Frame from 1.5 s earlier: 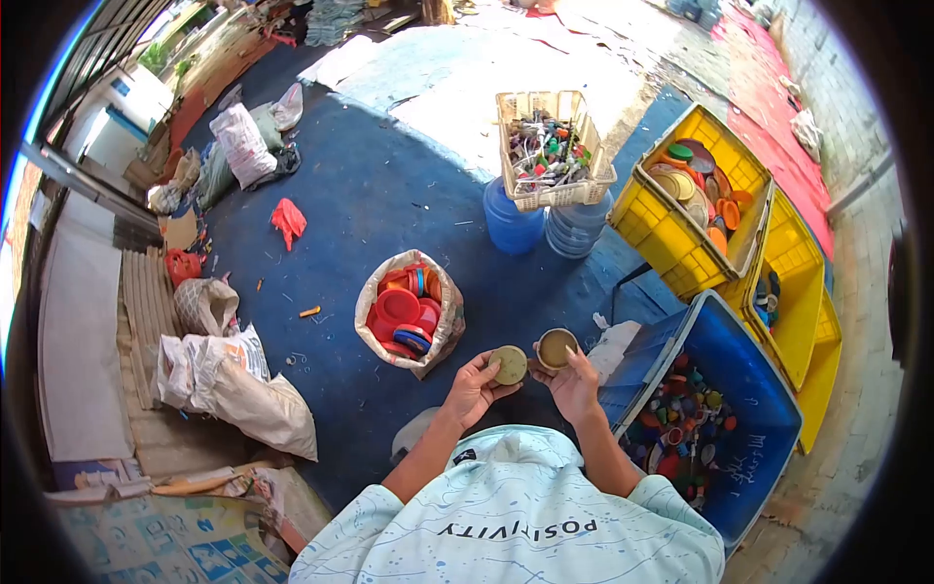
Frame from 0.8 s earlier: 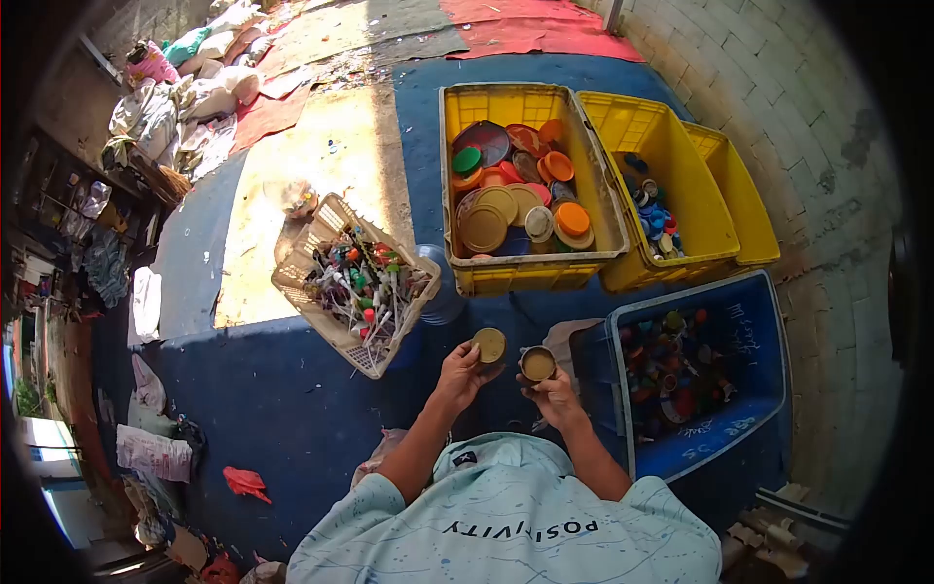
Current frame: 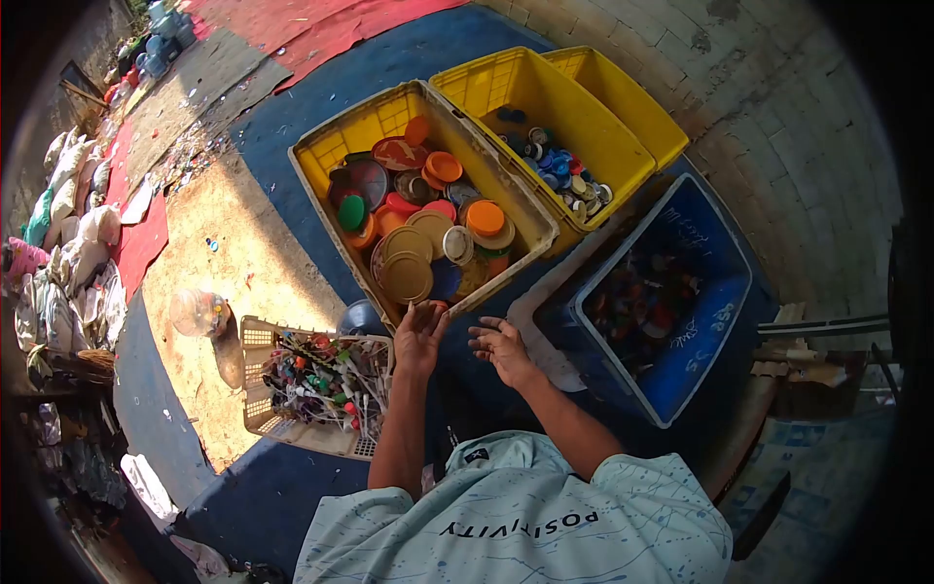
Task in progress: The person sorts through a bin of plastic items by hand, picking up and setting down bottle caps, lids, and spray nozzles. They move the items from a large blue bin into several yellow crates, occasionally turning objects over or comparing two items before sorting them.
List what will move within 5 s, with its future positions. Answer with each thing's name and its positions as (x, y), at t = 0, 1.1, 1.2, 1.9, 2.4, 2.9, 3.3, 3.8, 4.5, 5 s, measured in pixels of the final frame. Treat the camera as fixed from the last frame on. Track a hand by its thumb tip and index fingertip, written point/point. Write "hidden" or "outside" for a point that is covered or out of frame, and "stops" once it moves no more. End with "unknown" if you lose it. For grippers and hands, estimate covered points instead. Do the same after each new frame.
pink pump dispenser with tube: hidden hidden hidden hidden hidden (678, 261) (711, 242) (708, 237) (652, 258) (635, 276)
white spray nozzle with tube: hidden hidden hidden (655, 283) (655, 283) (655, 283) (655, 283) (654, 280) (665, 294) (665, 329)
left hand: (410, 306)/(425, 304) (698, 343)/(699, 350) (703, 338)/(702, 342) (678, 330)/(679, 328) (686, 343)/(685, 339) (680, 293)/(679, 295) (669, 276)/(660, 286) (666, 279)/(658, 288) (677, 292)/(676, 295) (679, 324)/(676, 325)
right hand: (483, 335)/(483, 322) (736, 420)/(737, 411) (740, 405)/(741, 396) (702, 280)/(699, 277) (673, 265)/(669, 265) (686, 260)/(682, 258) (720, 261)/(717, 262) (719, 258)/(715, 257) (662, 279)/(661, 278) (648, 284)/(649, 279)

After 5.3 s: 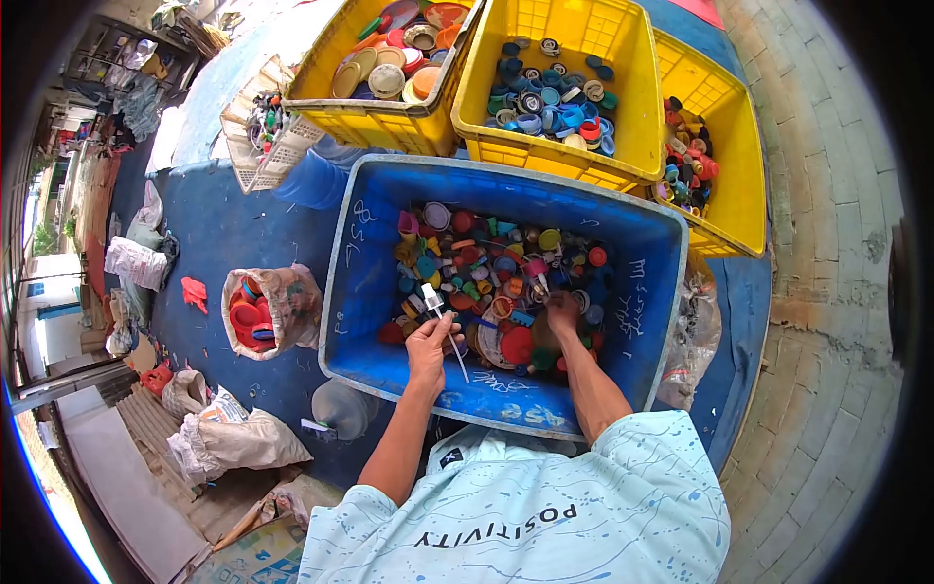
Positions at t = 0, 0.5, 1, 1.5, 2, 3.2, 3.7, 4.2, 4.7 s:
pink pump dispenser with tube: (536, 270) (460, 293) (272, 381) (232, 356) (219, 246) hidden hidden hidden hidden
white spray nozzle with tube: (432, 299) (361, 381) (264, 413) (228, 388) (210, 272) hidden hidden hidden hidden
small white and gold spray nozzle: (541, 285) (466, 321) (288, 403) (243, 378) (220, 270) hidden hidden hidden hidden
left hand: (448, 315)/(453, 317) (381, 397)/(389, 390) (275, 429)/(277, 420) (235, 401)/(237, 395) (211, 282)/(213, 283) (221, 182)/(224, 187) (256, 200)/(254, 212) (376, 340)/(372, 349) (429, 324)/(431, 331)
right hand: (545, 299)/(550, 296) (483, 337)/(483, 322) (300, 417)/(297, 403) (252, 386)/(252, 377) (225, 280)/(230, 270) (236, 214)/(256, 205) (238, 325)/(258, 311) (337, 458)/(355, 452) (510, 367)/(509, 365)

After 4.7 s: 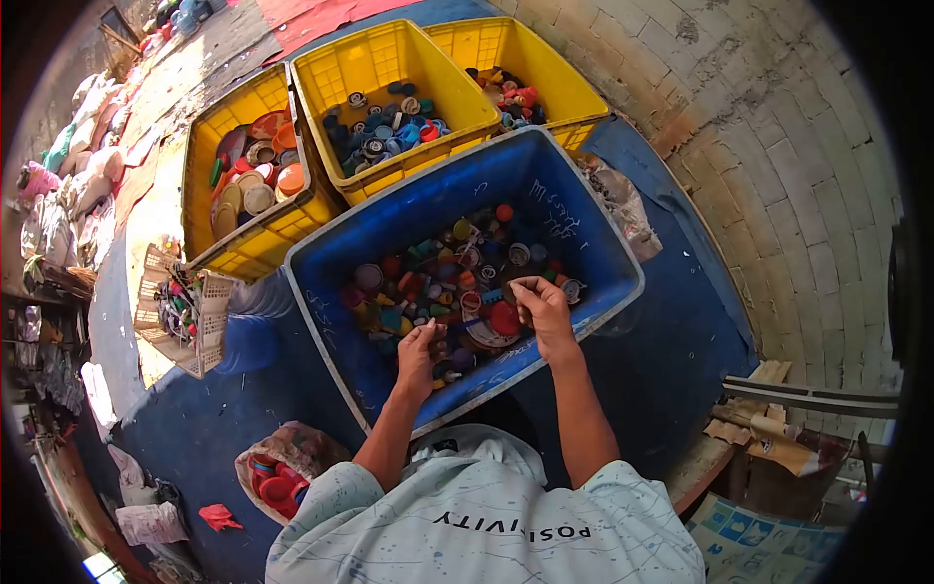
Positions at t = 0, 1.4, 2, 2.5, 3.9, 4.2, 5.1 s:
yellow spray nozzle with tube: hidden hidden hidden (435, 266) (368, 398) (329, 518) (207, 446)
bunch of pastel pump nozzles: hidden (518, 232) (511, 222) hidden (422, 326) (331, 464) (216, 402)
left hand: (433, 323)/(439, 329) (451, 258)/(448, 251) (446, 266)/(443, 265) (450, 289)/(449, 293) (412, 408)/(411, 404) (362, 520)/(362, 516) (228, 459)/(229, 456)
right hand: (516, 285)/(514, 286) (512, 242)/(508, 247) (506, 243)/(508, 248) (485, 240)/(484, 240) (453, 349)/(446, 344) (367, 477)/(362, 472) (234, 420)/(232, 414)

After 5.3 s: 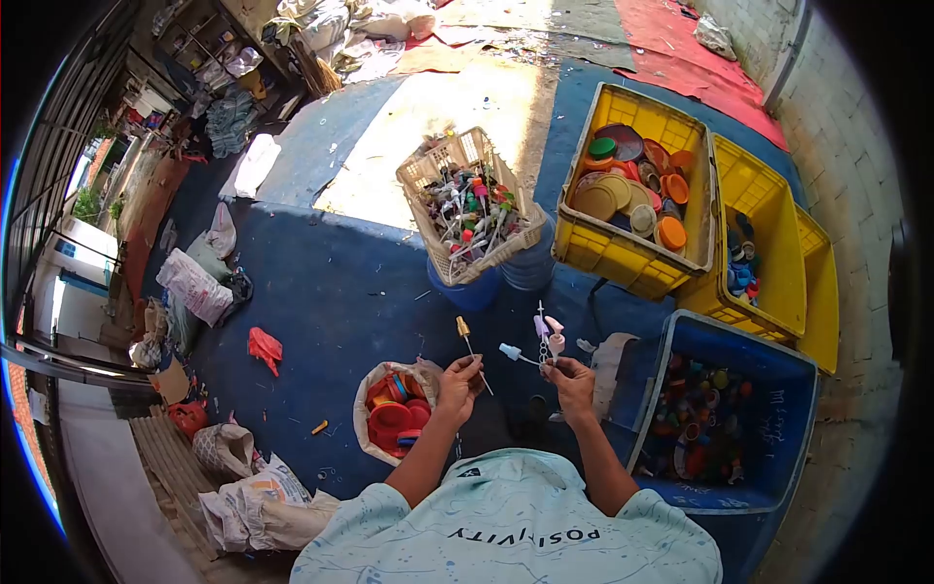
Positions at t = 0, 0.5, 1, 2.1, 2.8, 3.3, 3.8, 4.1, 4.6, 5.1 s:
yellow spray nozzle with tube: (463, 328) (431, 217) hidden hidden hidden hidden hidden hidden hidden hidden
bunch of pastel pump nozzles: (544, 337) (481, 216) hidden hidden hidden hidden hidden hidden hidden hidden
pinkish-red cap: hidden hidden hidden hidden hidden hidden hidden hidden (721, 389) (789, 439)
left hand: (476, 361)/(476, 358) (438, 243)/(438, 243) (434, 215)/(437, 222) (685, 420)/(675, 430) (709, 426)/(709, 428) (695, 429)/(694, 428) (683, 487)/(680, 483) (686, 479)/(684, 476) (712, 441)/(708, 440) (713, 473)/(723, 453)
right hand: (547, 367)/(547, 361) (483, 239)/(486, 236) (465, 216)/(490, 202) (604, 535)/(611, 529) (739, 515)/(739, 511) (766, 444)/(766, 438) (705, 411)/(704, 404) (687, 401)/(689, 392) (722, 394)/(720, 389) (791, 442)/(789, 440)

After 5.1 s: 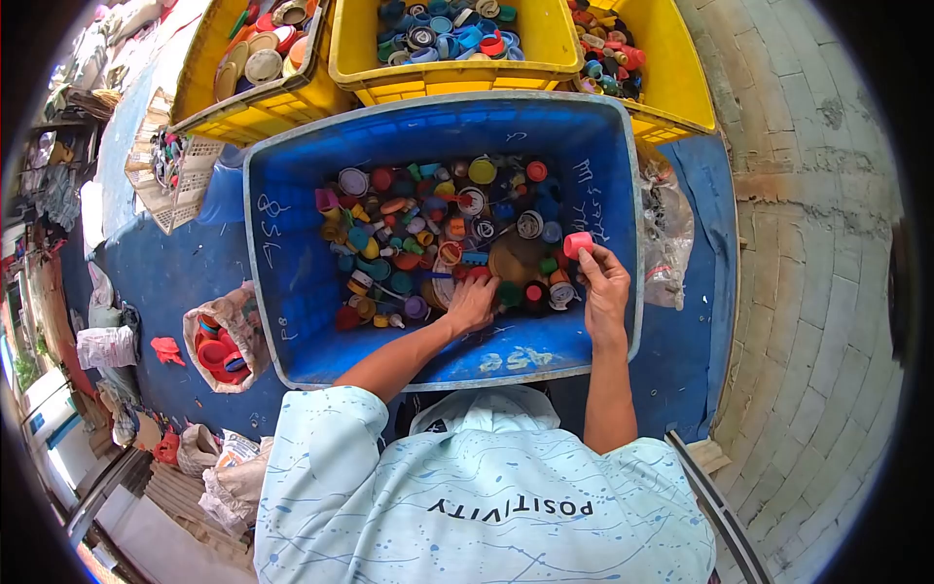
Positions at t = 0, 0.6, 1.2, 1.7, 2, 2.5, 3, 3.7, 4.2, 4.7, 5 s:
pinkish-red cap: (578, 245) (562, 247) (505, 240) (575, 242) (709, 112) hidden hidden hidden hidden hidden hidden
green cap: (508, 293) (476, 282) (418, 261) (506, 243) (672, 94) hidden hidden hidden hidden hidden hidden
orange plastic cap: hidden hidden hidden hidden hidden hidden hidden hidden (489, 214) (499, 249) (507, 247)
left hand: (488, 309)/(497, 277) (505, 303)/(510, 280) (406, 271)/(410, 254) (493, 254)/(497, 247) (663, 87)/(653, 93) (438, 179)/(434, 187) (374, 248)/(383, 264) (384, 249)/(388, 255) (417, 239)/(407, 237) (421, 219)/(398, 225) (426, 225)/(412, 218)
right hand: (584, 252)/(582, 246) (569, 250)/(565, 251) (522, 235)/(513, 237) (581, 252)/(575, 243) (718, 129)/(711, 115) (628, 208)/(624, 196) (489, 245)/(490, 228) (458, 236)/(456, 218) (489, 213)/(496, 205) (506, 249)/(499, 236) (516, 244)/(509, 234)

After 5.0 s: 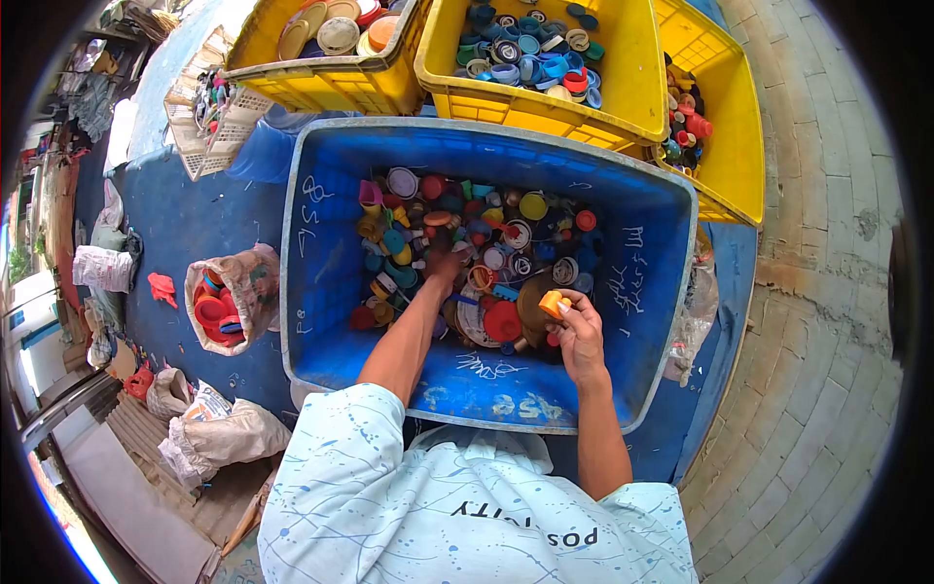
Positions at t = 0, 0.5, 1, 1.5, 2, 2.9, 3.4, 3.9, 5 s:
orange plastic cap: (555, 304) (534, 297) (603, 349) (674, 333) (785, 231) hidden hidden hidden hidden
small pale lilac cap: hidden (446, 266) (549, 338) (668, 296) hidden hidden hidden hidden hidden
dark lid with white rim and print: (521, 266) (521, 266) (521, 266) (521, 266) (521, 266) (521, 266) (521, 266) (523, 283) (591, 338)
left hand: (467, 248)/(454, 236) (455, 277)/(446, 255) (547, 342)/(548, 324) (675, 292)/(670, 288) (609, 254)/(595, 261) (433, 293)/(439, 301) (431, 290)/(435, 297) (483, 278)/(482, 280) (523, 254)/(525, 241)
right hand: (565, 304)/(559, 291) (555, 294)/(538, 271) (632, 359)/(617, 346) (701, 351)/(686, 339) (709, 343)/(703, 317) (528, 281)/(531, 266) (528, 274)/(526, 250) (530, 289)/(533, 272) (592, 345)/(601, 319)

